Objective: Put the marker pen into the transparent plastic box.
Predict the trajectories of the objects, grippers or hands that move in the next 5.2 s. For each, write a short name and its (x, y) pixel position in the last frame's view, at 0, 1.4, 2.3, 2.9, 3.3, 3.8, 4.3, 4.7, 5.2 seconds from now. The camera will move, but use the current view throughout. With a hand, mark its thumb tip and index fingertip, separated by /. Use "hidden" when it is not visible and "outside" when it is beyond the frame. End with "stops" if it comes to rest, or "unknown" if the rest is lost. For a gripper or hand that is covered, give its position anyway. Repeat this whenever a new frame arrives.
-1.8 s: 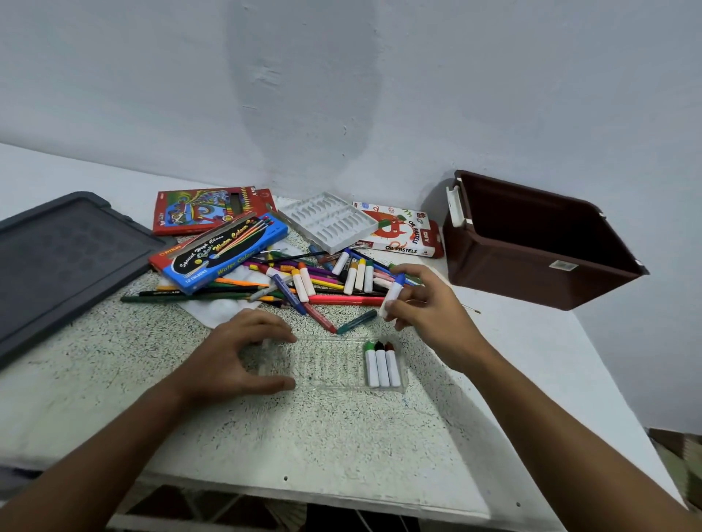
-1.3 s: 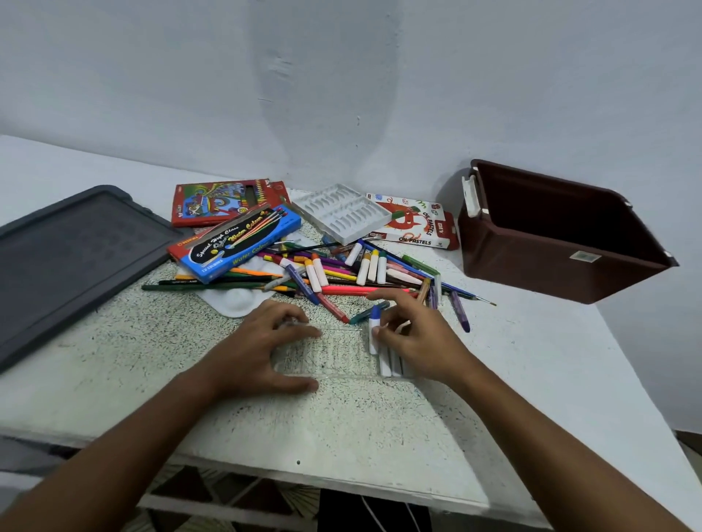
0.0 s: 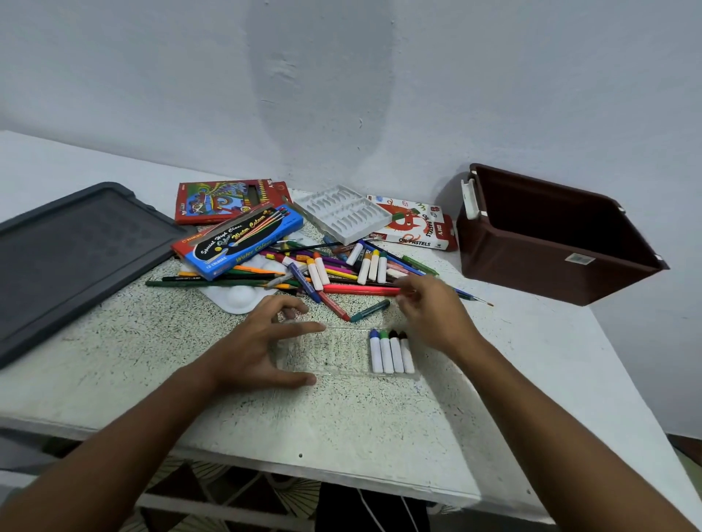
white tube with white cap: hidden (387, 275) (364, 349) stops
white tube with dark green cap: (382, 269) (382, 269) (382, 269) (382, 269) (382, 269) (379, 270) (386, 260) (361, 312) (355, 342)
right hand: (396, 291)/(392, 279) (389, 271)/(384, 254) (363, 337)/(351, 315) (360, 347)/(361, 330) (385, 267)/(389, 260) (376, 263)/(388, 250) (382, 255)/(387, 239) (359, 311)/(357, 286) (351, 331)/(349, 307)

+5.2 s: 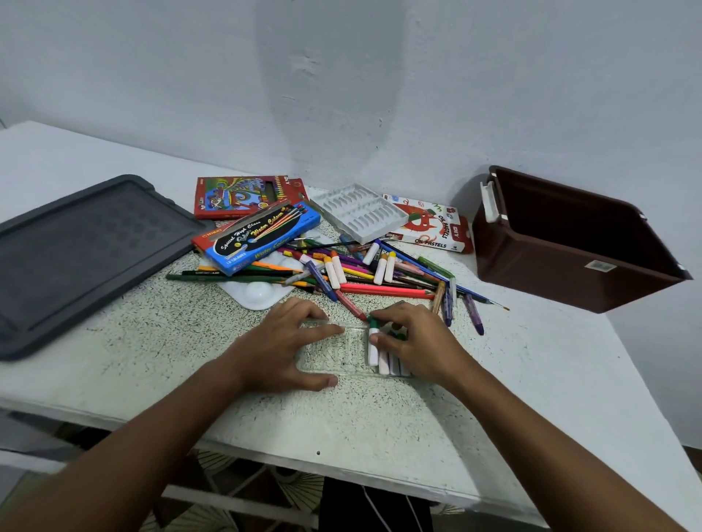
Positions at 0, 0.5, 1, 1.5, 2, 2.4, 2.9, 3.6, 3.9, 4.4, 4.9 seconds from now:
white tube with yellow cap: (389, 267) (389, 267) (389, 267) (389, 267) (390, 265) (398, 255) (369, 318) (363, 347) stops
left hand: (334, 379)/(342, 328) (335, 379)/(344, 326) (332, 380)/(343, 327) (331, 372)/(335, 324) (332, 374)/(336, 325) (335, 378)/(343, 328) (335, 380)/(343, 328) (334, 379)/(342, 326) (335, 377)/(343, 325) (334, 379)/(344, 326) (329, 360)/(325, 324)
right hand: (369, 331)/(367, 307) (372, 345)/(369, 330) (381, 306)/(379, 304) (389, 257)/(399, 249) (390, 262)/(393, 251) (395, 251)/(398, 240) (364, 313)/(363, 291) (356, 338)/(356, 314) (356, 344)/(357, 326) (372, 311)/(367, 304) (379, 261)/(391, 254)

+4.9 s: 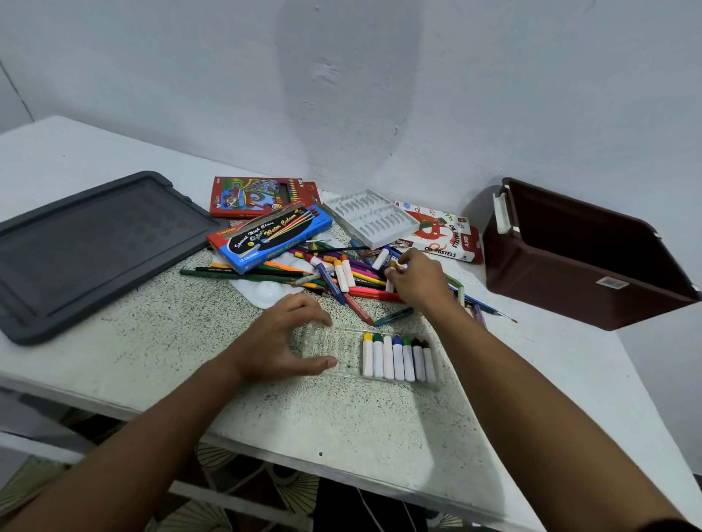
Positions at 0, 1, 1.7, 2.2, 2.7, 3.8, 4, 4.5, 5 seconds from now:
white tube with ochre cap: (392, 276) (388, 284) (364, 350) stops
white tube with dark blue cap: (381, 259) (381, 259) (381, 259) (381, 259) (381, 259) (379, 257) (382, 249) (362, 333) (354, 351)
left hand: (335, 363)/(332, 327) (340, 386)/(349, 340) (340, 381)/(346, 330) (341, 381)/(348, 330) (337, 380)/(342, 332) (335, 379)/(331, 332) (336, 383)/(333, 337) (338, 384)/(342, 333) (338, 383)/(342, 331)
right hand: (388, 267)/(400, 260) (380, 286)/(389, 260) (354, 342)/(357, 315) (355, 349)/(358, 331) (383, 275)/(384, 271) (371, 259)/(380, 247) (378, 244)/(384, 242) (359, 328)/(362, 305) (352, 342)/(353, 319)

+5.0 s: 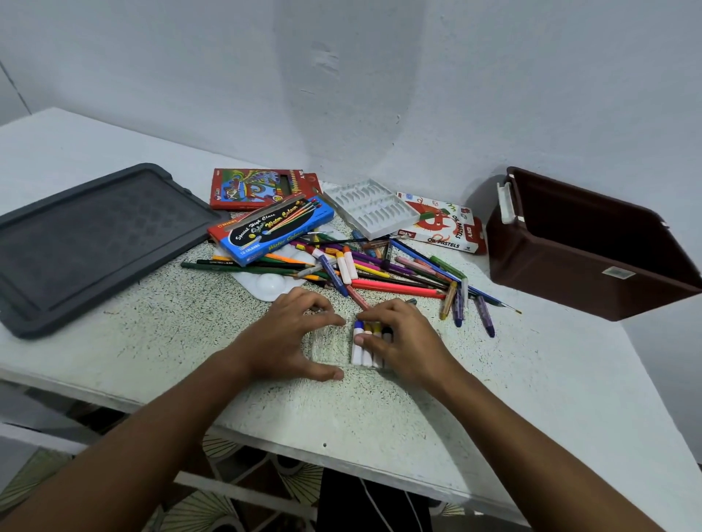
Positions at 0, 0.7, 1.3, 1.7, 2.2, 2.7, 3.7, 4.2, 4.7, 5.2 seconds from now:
white tube with red-orange cap: (350, 263) (350, 263) (350, 263) (348, 261) (346, 262) (370, 290) (357, 342) stops
right hand: (356, 333)/(356, 311) (356, 338)/(355, 320) (348, 257)/(352, 247) (343, 260)/(353, 249) (349, 257)/(352, 255) (374, 285)/(364, 259) (356, 331)/(353, 313) (357, 334)/(353, 323) (352, 270)/(353, 264) (335, 261)/(341, 253)

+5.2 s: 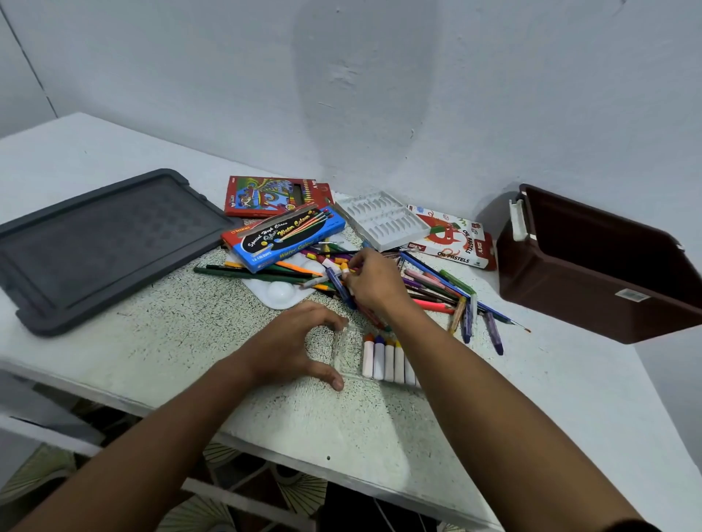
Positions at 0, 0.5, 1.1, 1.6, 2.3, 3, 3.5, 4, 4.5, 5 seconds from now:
white tube with amber cap: (347, 276) (374, 296) (360, 350) (358, 356) (357, 354) (357, 354) (357, 354) hidden hidden hidden
white tube with red cap: (331, 265) (331, 265) (331, 265) (331, 265) (331, 265) (334, 254) (336, 246) (356, 322) (352, 347) (350, 357)
left hand: (343, 389)/(345, 330) (348, 386)/(355, 337) (348, 385)/(356, 328) (349, 384)/(355, 328) (341, 382)/(338, 337) (338, 383)/(334, 353) stops
right hand: (345, 272)/(351, 264) (371, 292)/(374, 274) (355, 339)/(359, 315) (353, 345)/(356, 336) (352, 265)/(347, 258) (325, 267)/(322, 249) (334, 253)/(332, 242) (351, 313)/(356, 300) (343, 335)/(349, 319) (344, 342)/(353, 324)

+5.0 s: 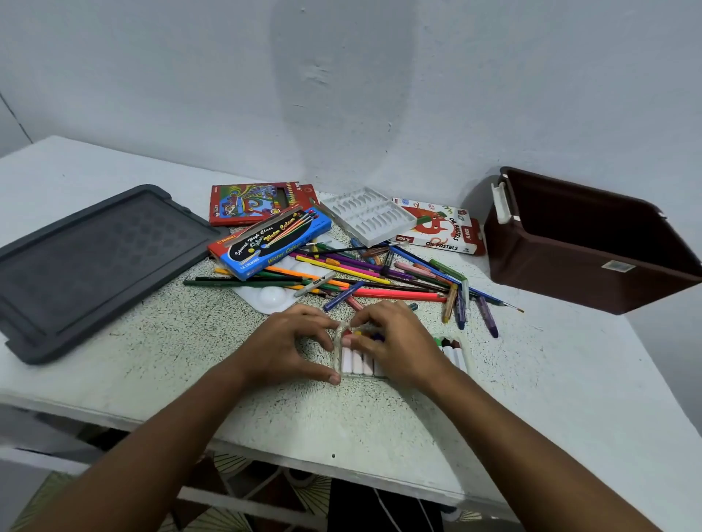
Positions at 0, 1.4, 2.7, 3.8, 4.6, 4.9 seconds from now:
white tube with blue cap: hidden (464, 249) (472, 224) hidden hidden hidden
white tube with white cap: hidden (454, 246) (461, 221) hidden hidden hidden
white tube with dark green cap: hidden (441, 242) (445, 220) hidden hidden hidden
white tube with yellow cap: hidden (429, 238) (432, 219) hidden hidden hidden
white tube with ochre cap: hidden (422, 236) (423, 218) hidden hidden hidden
white tube with red-orange cap: (358, 360) (398, 229) hidden hidden hidden hidden
white tube with red cap: (347, 354) (371, 222) hidden hidden hidden hidden
transparent plastic box: (401, 355) (417, 238) (440, 224) hidden hidden hidden
blue and red water colour box: (271, 240) (292, 217) (330, 213) (356, 243) (418, 217) (474, 209)
left hand: (339, 382)/(336, 351) (276, 257)/(252, 190) (299, 244)/(300, 165) (316, 284)/(320, 216) (378, 256)/(382, 191) (426, 244)/(431, 178)
right hand: (339, 340)/(347, 321) (429, 270)/(436, 211) (434, 248)/(437, 179) (435, 238)/(431, 226) (488, 217)/(485, 203) (543, 206)/(534, 198)

